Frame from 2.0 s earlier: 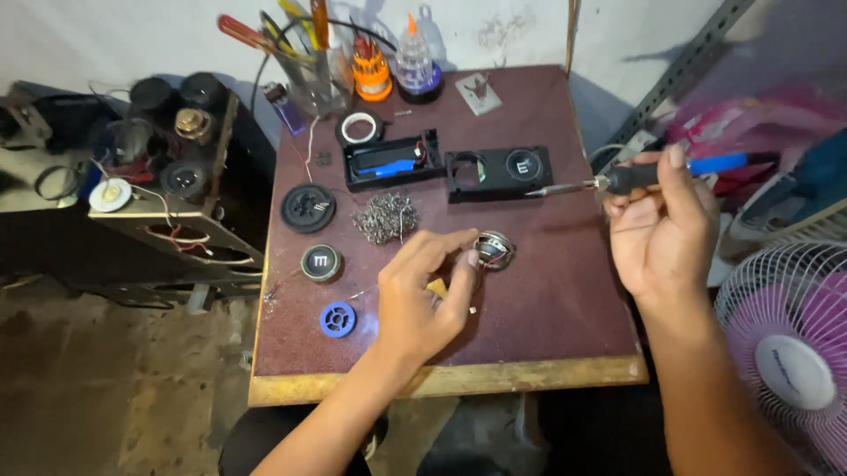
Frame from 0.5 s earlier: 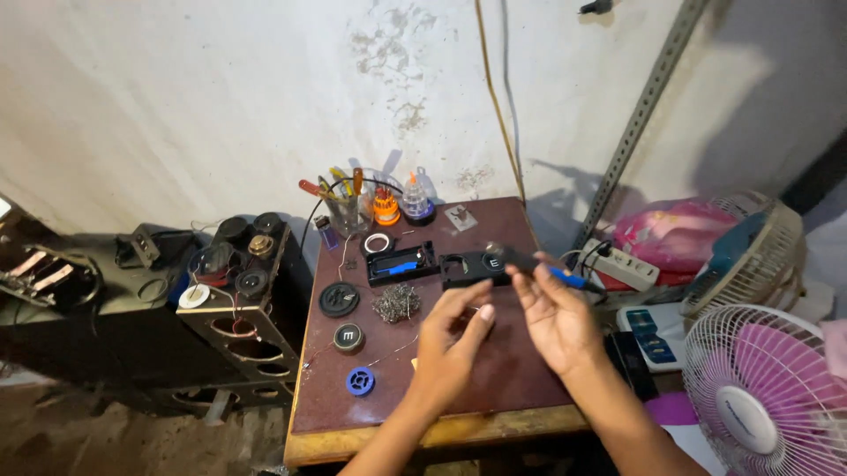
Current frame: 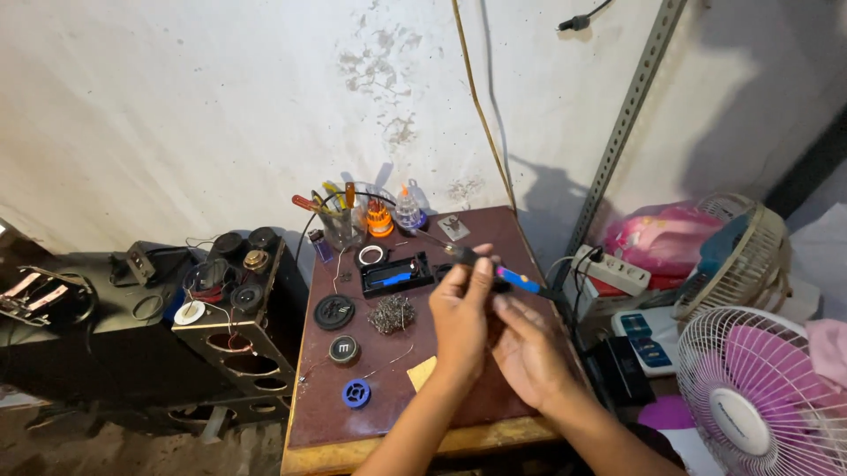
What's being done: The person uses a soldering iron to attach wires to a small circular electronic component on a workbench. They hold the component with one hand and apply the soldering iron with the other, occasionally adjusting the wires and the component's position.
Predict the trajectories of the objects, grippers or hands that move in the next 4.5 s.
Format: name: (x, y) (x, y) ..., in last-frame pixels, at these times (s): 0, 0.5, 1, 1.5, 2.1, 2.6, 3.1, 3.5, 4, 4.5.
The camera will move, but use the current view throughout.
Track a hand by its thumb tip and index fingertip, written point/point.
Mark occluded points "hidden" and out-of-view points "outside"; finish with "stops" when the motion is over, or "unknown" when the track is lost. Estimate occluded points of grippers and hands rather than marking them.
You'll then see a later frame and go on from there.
blue and black soldering iron: (487, 268) (493, 280) (530, 258) (505, 228) (487, 230) (485, 234) (488, 236) (494, 243) stops
left hand: (486, 263)/(491, 248) (504, 279)/(503, 273) (459, 325)/(451, 288) (361, 316)/(353, 293) (360, 316)/(354, 295) (361, 317)/(353, 295) (358, 315)/(350, 294) (410, 328)/(410, 314) (425, 381)/(430, 367) outside
right hand: (498, 302)/(482, 284) (502, 297)/(508, 277) (533, 273)/(539, 258) (510, 237)/(514, 226) (491, 237)/(497, 232) (488, 245)/(495, 237) (498, 232)/(509, 222) (513, 310)/(507, 299) (599, 414)/(595, 408) (626, 450)/(620, 444)

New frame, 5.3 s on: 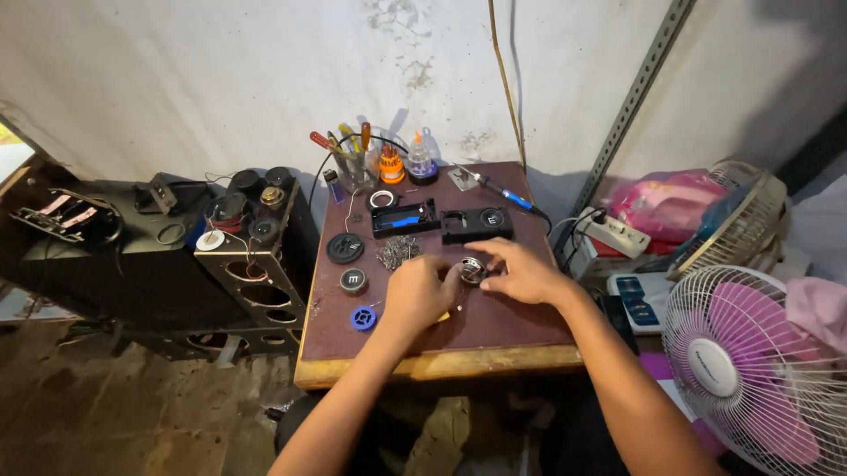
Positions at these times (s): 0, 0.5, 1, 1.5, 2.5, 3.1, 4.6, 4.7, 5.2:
left hand: (458, 271)/(452, 276) (460, 272)/(458, 275) (458, 283)/(460, 277) (457, 287)/(455, 273) (462, 295)/(459, 279) (453, 279)/(455, 274) stops
right hand: (483, 287)/(471, 246) (476, 291)/(465, 257) (472, 297)/(463, 265) (476, 290)/(465, 260) (471, 282)/(467, 279) (467, 285)/(457, 254) (471, 292)/(462, 262) (470, 292)/(462, 260) (468, 270)/(463, 266)

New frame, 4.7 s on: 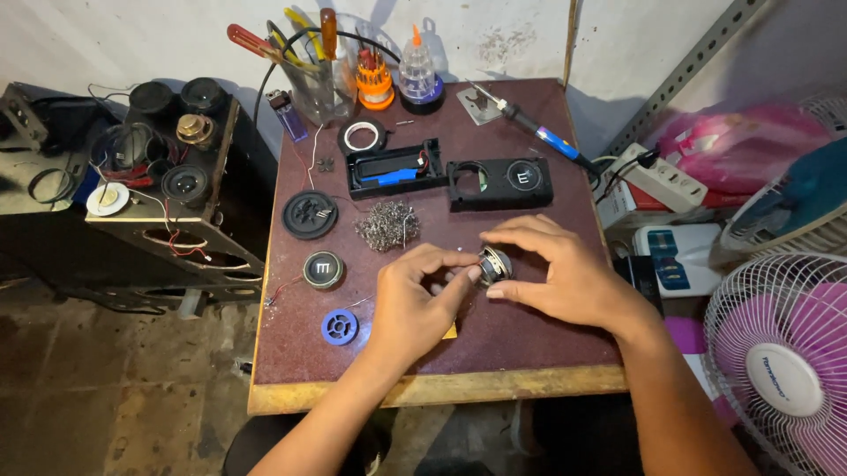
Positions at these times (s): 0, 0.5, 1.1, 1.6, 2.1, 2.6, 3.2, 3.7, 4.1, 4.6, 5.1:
left hand: (473, 273)/(478, 258) (479, 274)/(483, 263) (482, 276)/(485, 267) (482, 275)/(485, 268) (453, 270)/(463, 237) (485, 268)/(492, 255) (489, 267)/(489, 258) (482, 265)/(487, 256) (488, 265)/(483, 255) (489, 262)/(493, 257) (491, 258)/(489, 253)
right hand: (492, 291)/(482, 243) (494, 265)/(487, 259) (502, 260)/(491, 264) (499, 263)/(492, 265) (502, 286)/(488, 237) (498, 276)/(481, 243) (506, 264)/(495, 249) (506, 259)/(492, 246) (508, 260)/(492, 247) (512, 260)/(499, 249) (513, 261)/(500, 249)

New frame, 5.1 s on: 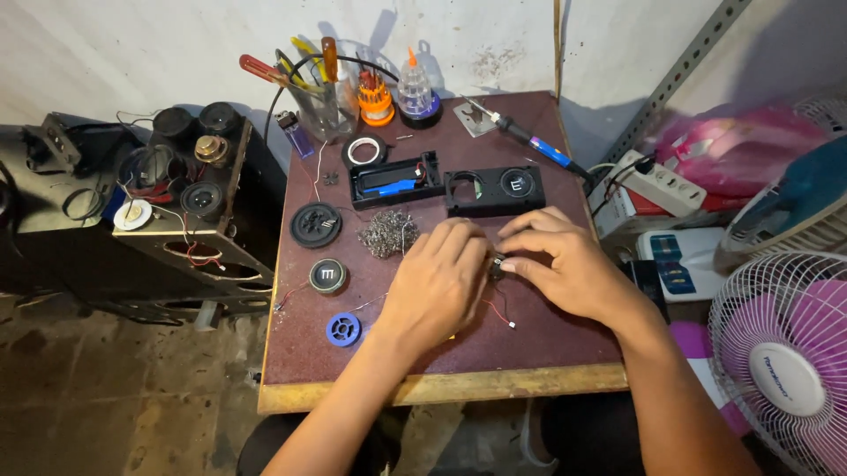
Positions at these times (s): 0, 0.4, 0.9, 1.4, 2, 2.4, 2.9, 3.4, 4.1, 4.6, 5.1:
blue and black soldering iron: (527, 138) (527, 138) (527, 138) (527, 138) (527, 138) (527, 138) (527, 138) (527, 138) (522, 131) (547, 119) (520, 232)
left hand: (484, 260)/(482, 255) (399, 251)/(403, 259) (463, 304)/(465, 314) (473, 313)/(461, 307) (457, 289)/(445, 284) (450, 286)/(452, 278) (413, 245)/(410, 242) (439, 268)/(438, 264) (432, 271)/(432, 266) (437, 269)/(436, 264) (532, 236)/(530, 224)
right hand: (506, 263)/(493, 252) (506, 260)/(495, 253) (515, 245)/(506, 238) (511, 251)/(501, 246) (505, 253)/(497, 246) (506, 252)/(498, 244) (517, 233)/(510, 226) (522, 210)/(518, 199) (515, 152)/(525, 129) (551, 139)/(560, 118) (538, 248)/(539, 228)

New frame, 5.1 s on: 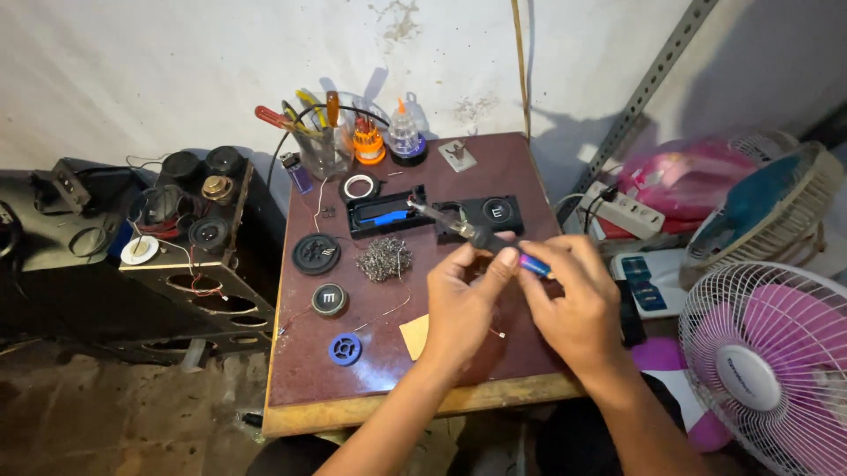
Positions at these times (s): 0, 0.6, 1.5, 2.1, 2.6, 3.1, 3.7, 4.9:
blue and black soldering iron: (503, 247) (487, 240) (493, 244) (491, 241) (502, 244) (564, 236) (596, 232) (525, 271)
blue spool of solder wire: (344, 349) (344, 349) (344, 349) (344, 349) (344, 349) (344, 349) (344, 349) (381, 328)
left hand: (514, 251)/(511, 241) (480, 236)/(487, 246) (496, 243)/(494, 240) (505, 242)/(498, 242) (508, 244)/(512, 264) (545, 288)/(530, 244) (406, 261)/(393, 252) (478, 296)/(489, 290)
right hand: (519, 261)/(519, 243) (533, 263)/(528, 255) (535, 260)/(538, 265) (532, 257)/(544, 253) (541, 272)/(514, 242) (606, 242)/(573, 228) (626, 231)/(598, 216) (499, 287)/(502, 274)

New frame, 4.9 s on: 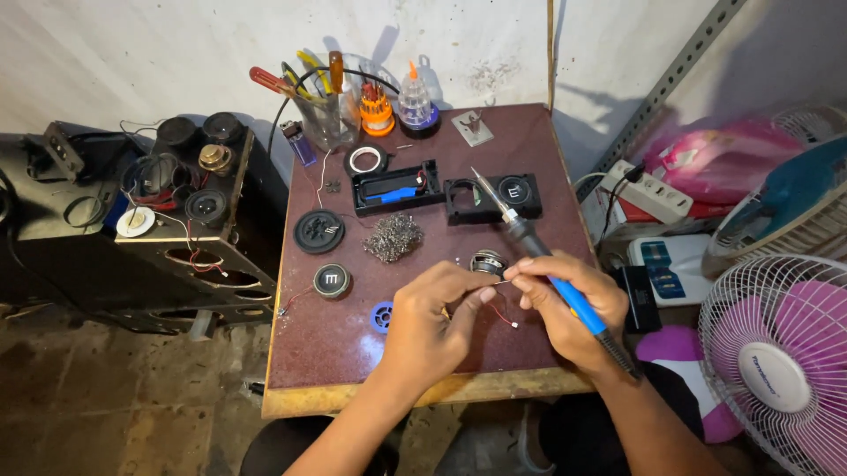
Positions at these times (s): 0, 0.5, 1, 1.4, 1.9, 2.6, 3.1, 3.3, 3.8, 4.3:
blue and black soldering iron: (545, 264) (548, 263) (650, 220) (626, 213) (612, 192) (603, 218) (596, 223) (593, 223) (612, 215) (621, 214)
blue spool of solder wire: (384, 317) (384, 316) (364, 308) stops
left hand: (490, 288)/(503, 282) (496, 293)/(502, 289) (459, 264)/(463, 263) (469, 270)/(466, 268) (468, 271)/(465, 269) (466, 272)/(467, 266) (467, 273)/(469, 267) (467, 272)/(468, 268) (468, 273)/(470, 267) (472, 262)/(471, 263)
right hand: (514, 278)/(518, 264) (519, 276)/(522, 261) (665, 227)/(643, 201) (625, 207)/(625, 201) (608, 181)/(594, 188) (596, 209)/(591, 215) (586, 213)/(586, 217) (584, 214)/(582, 217) (607, 203)/(602, 210) (619, 200)/(608, 210)

